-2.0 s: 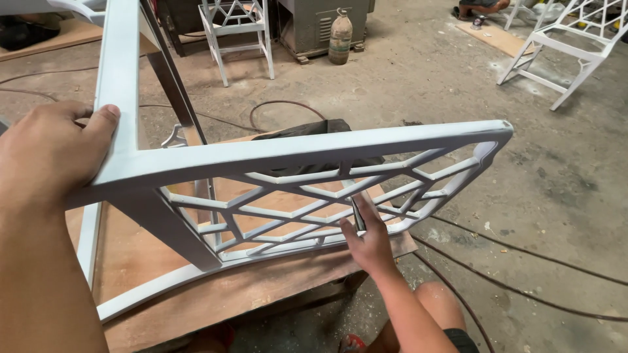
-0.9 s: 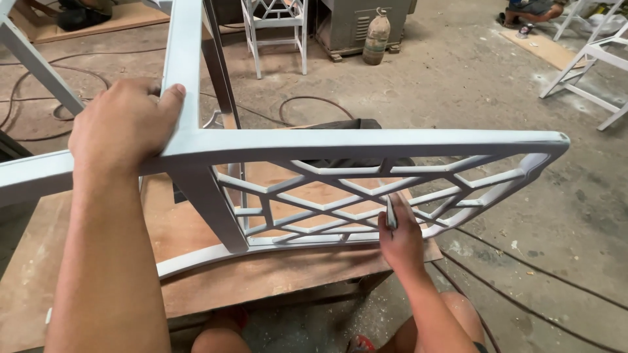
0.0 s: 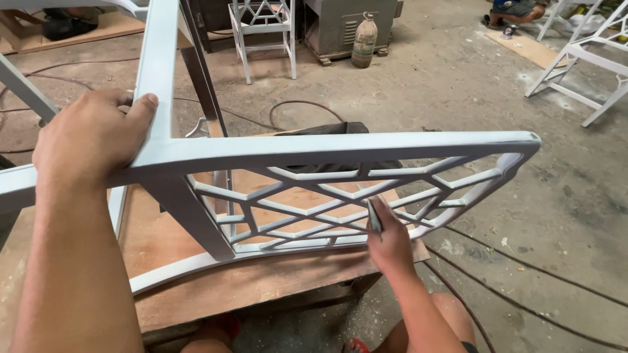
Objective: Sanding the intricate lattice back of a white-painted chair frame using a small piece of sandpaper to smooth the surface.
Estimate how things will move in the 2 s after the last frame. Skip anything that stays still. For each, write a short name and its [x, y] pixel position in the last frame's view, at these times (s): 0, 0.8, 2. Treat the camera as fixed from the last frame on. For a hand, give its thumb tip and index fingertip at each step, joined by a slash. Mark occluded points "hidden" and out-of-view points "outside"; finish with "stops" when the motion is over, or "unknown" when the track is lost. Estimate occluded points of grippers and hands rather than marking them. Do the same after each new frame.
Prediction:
worn, dusty folded sandpaper: [373, 215] [334, 309] [327, 328]
left hand: [148, 98]/[138, 112] [316, 320]/[309, 303] [332, 338]/[321, 318]
right hand: [370, 225]/[371, 197] [341, 312]/[340, 308] [345, 351]/[339, 338]

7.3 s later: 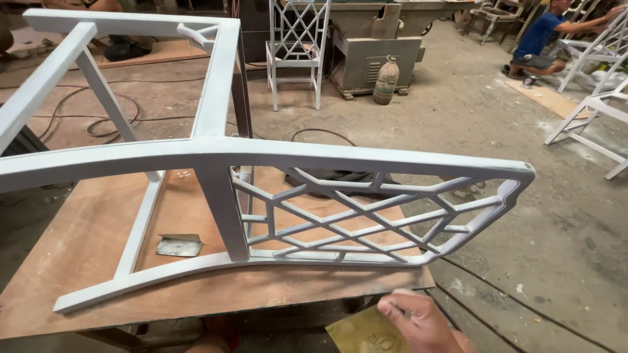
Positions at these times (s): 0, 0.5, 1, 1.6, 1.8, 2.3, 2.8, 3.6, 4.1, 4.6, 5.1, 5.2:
yellow-backed black sandpaper: [368, 335] [344, 339] [350, 345] outside [360, 344] outside outside [391, 331] [334, 320] [334, 319] [345, 321] [347, 321]
yellow-backed black sandpaper: hidden hidden hidden hidden hidden hidden hidden [171, 243] [211, 228] stops
right hand: [376, 310]/[374, 323] [339, 336]/[350, 321] [350, 336]/[362, 326] outside outside outside outside [408, 327]/[410, 305] [376, 345]/[374, 298] [358, 342]/[368, 313] [359, 336]/[354, 330] [360, 337]/[356, 328]

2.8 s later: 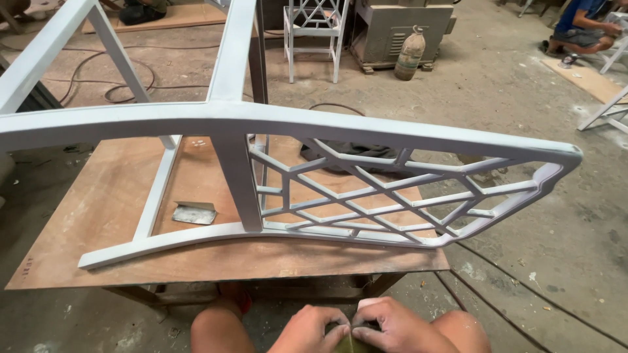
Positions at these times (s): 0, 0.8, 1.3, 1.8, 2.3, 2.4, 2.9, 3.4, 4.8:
yellow-backed black sandpaper: [351, 342] [397, 305] [343, 291] [343, 290] [354, 293] [356, 293] [360, 298] [374, 345] [375, 345]
yellow-backed black sandpaper: hidden [183, 206] [223, 194] stops
left hand: [343, 330]/[344, 332] [193, 230]/[148, 209] [347, 333]/[343, 314] [338, 299]/[311, 262] [334, 295]/[323, 268] [336, 294]/[323, 268] [341, 297]/[332, 272] [364, 336]/[369, 312] [351, 322]/[346, 338]
right hand: [357, 335]/[358, 330] [415, 303]/[418, 282] [384, 318]/[385, 273] [365, 314]/[377, 287] [366, 308]/[362, 302] [368, 309]/[363, 300] [371, 312]/[366, 301] [363, 325]/[367, 326] [365, 318]/[371, 323]

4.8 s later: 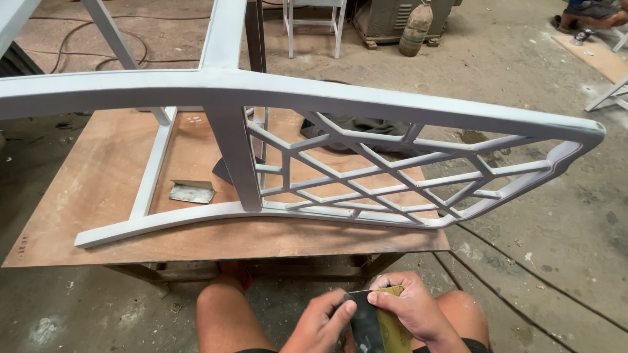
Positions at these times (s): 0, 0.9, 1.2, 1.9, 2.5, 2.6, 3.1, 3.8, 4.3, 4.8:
yellow-backed black sandpaper: [376, 322] [374, 317] [374, 315] [374, 308] [376, 319] [376, 319] [374, 321] [353, 317] [354, 287] [356, 282]
left hand: [353, 300]/[347, 315] [359, 314]/[332, 336] [360, 321]/[330, 339] [362, 338]/[337, 342] [350, 300]/[335, 321] [348, 305]/[329, 321] [349, 299]/[328, 318] [344, 302]/[339, 283] [349, 312]/[341, 291] [347, 288]/[342, 269]
right hand: [367, 295]/[373, 301] [366, 283]/[372, 287] [368, 280]/[373, 285] [372, 276]/[376, 276] [367, 289]/[375, 298] [367, 290]/[374, 297] [367, 295]/[376, 302] [388, 307]/[367, 287] [379, 294]/[379, 286] [374, 281]/[377, 256]

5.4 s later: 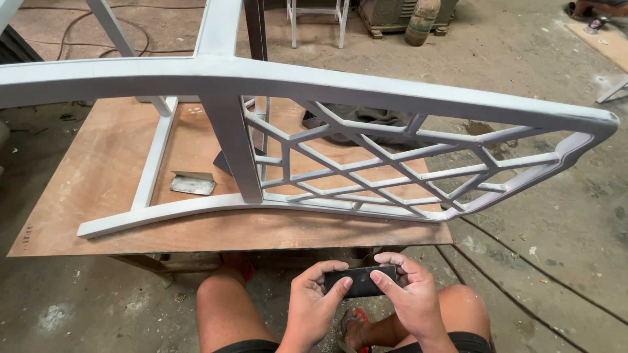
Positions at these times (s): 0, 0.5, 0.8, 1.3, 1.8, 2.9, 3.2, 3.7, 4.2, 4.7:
yellow-backed black sandpaper: [360, 281] [361, 282] [360, 288] [366, 284] [380, 313] [378, 301] [377, 296] stops
left hand: [350, 280]/[348, 269] [351, 281]/[348, 266] [351, 285]/[349, 267] [355, 279]/[348, 291] [366, 306]/[337, 322] [367, 294]/[349, 311] [371, 296]/[362, 317] [376, 307]/[361, 329] [378, 315]/[355, 333] [383, 324]/[362, 336]
right hand: [373, 275]/[375, 261] [374, 274]/[376, 265] [370, 282]/[370, 279] [374, 276]/[375, 288] [393, 310]/[391, 319] [387, 292]/[393, 309] [386, 288]/[392, 306] [386, 286]/[393, 304] [387, 285]/[391, 302] [392, 281]/[396, 299]

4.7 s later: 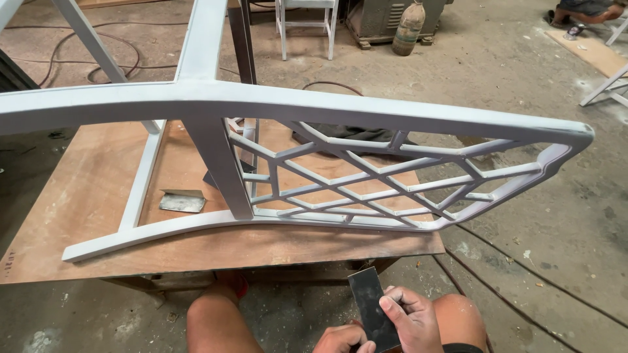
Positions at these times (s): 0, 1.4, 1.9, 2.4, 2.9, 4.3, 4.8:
yellow-backed black sandpaper: [374, 310] [374, 206] [383, 209] [382, 233] [384, 207] [400, 199] [395, 198]
left hand: [377, 342]/outside [379, 215]/[371, 192] [398, 219]/[378, 192] [391, 247]/[377, 216] [395, 219]/[379, 192] [413, 209]/[399, 190] [424, 212]/[397, 189]
right hand: [384, 298]/[390, 315] [544, 45]/[554, 46] [477, 87]/[484, 82] [479, 87]/[485, 82] [483, 85]/[492, 81] stops

